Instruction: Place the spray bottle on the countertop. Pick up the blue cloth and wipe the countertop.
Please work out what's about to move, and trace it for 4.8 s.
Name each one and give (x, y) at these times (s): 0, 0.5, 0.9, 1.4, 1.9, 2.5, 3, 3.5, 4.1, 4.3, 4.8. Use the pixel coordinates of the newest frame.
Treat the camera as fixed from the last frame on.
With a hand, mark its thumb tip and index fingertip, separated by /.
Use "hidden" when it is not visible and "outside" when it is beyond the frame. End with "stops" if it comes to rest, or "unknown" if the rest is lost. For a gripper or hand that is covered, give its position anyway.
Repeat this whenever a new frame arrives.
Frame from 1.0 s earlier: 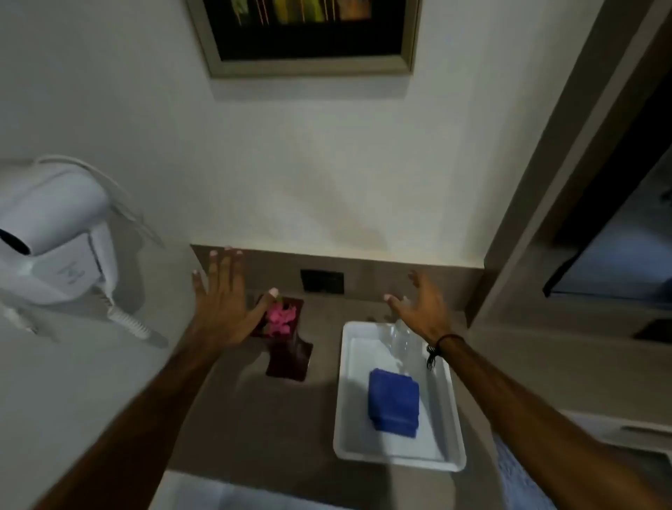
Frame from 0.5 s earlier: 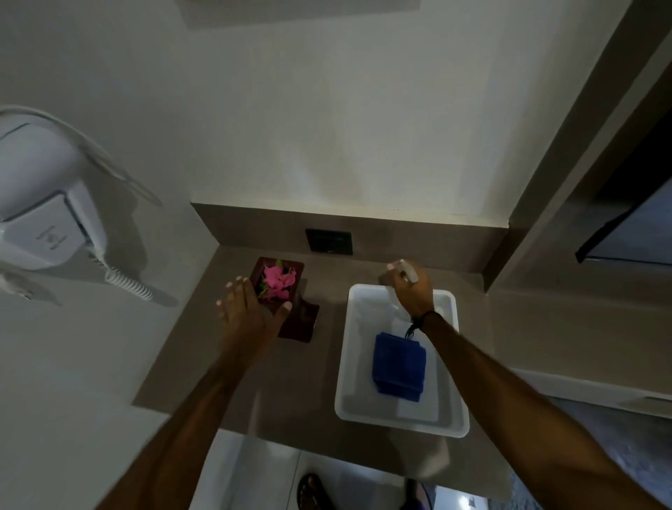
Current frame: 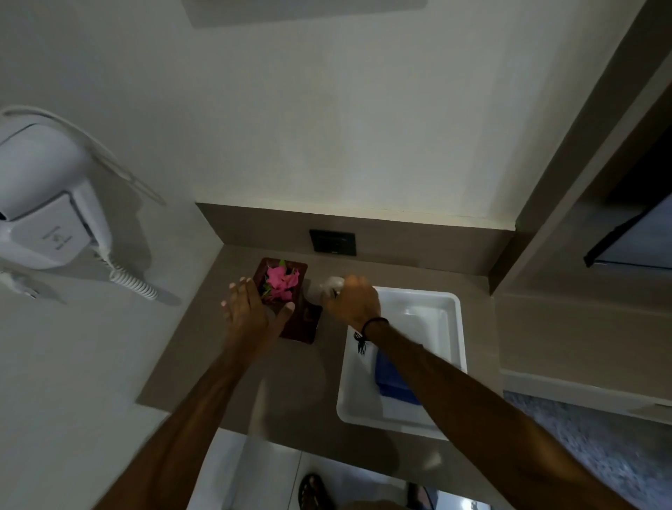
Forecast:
clear spray bottle: (323, 291) (401, 294) (411, 295) stops
folded blue cloth: (393, 379) (393, 379) (393, 379) (387, 370) (305, 301) (309, 296) (305, 315) (308, 304) (314, 301) (306, 305) (312, 296)
left hand: (289, 304)/(248, 279) (290, 305)/(247, 280) (290, 306)/(247, 280) (291, 305)/(247, 279) (289, 303)/(247, 280) (289, 301)/(246, 278) (289, 302)/(247, 279) (289, 303)/(247, 280) (289, 303)/(247, 280) (289, 302)/(246, 279) (297, 293)/(265, 262)
right hand: (325, 288)/(339, 291) (390, 263)/(390, 273) (392, 300)/(421, 288) (382, 369)/(408, 359) (309, 300)/(316, 284) (314, 312)/(317, 304) (314, 320)/(312, 315) (318, 301)/(314, 303) (314, 323)/(316, 309) (311, 311)/(312, 307) (331, 296)/(330, 285)

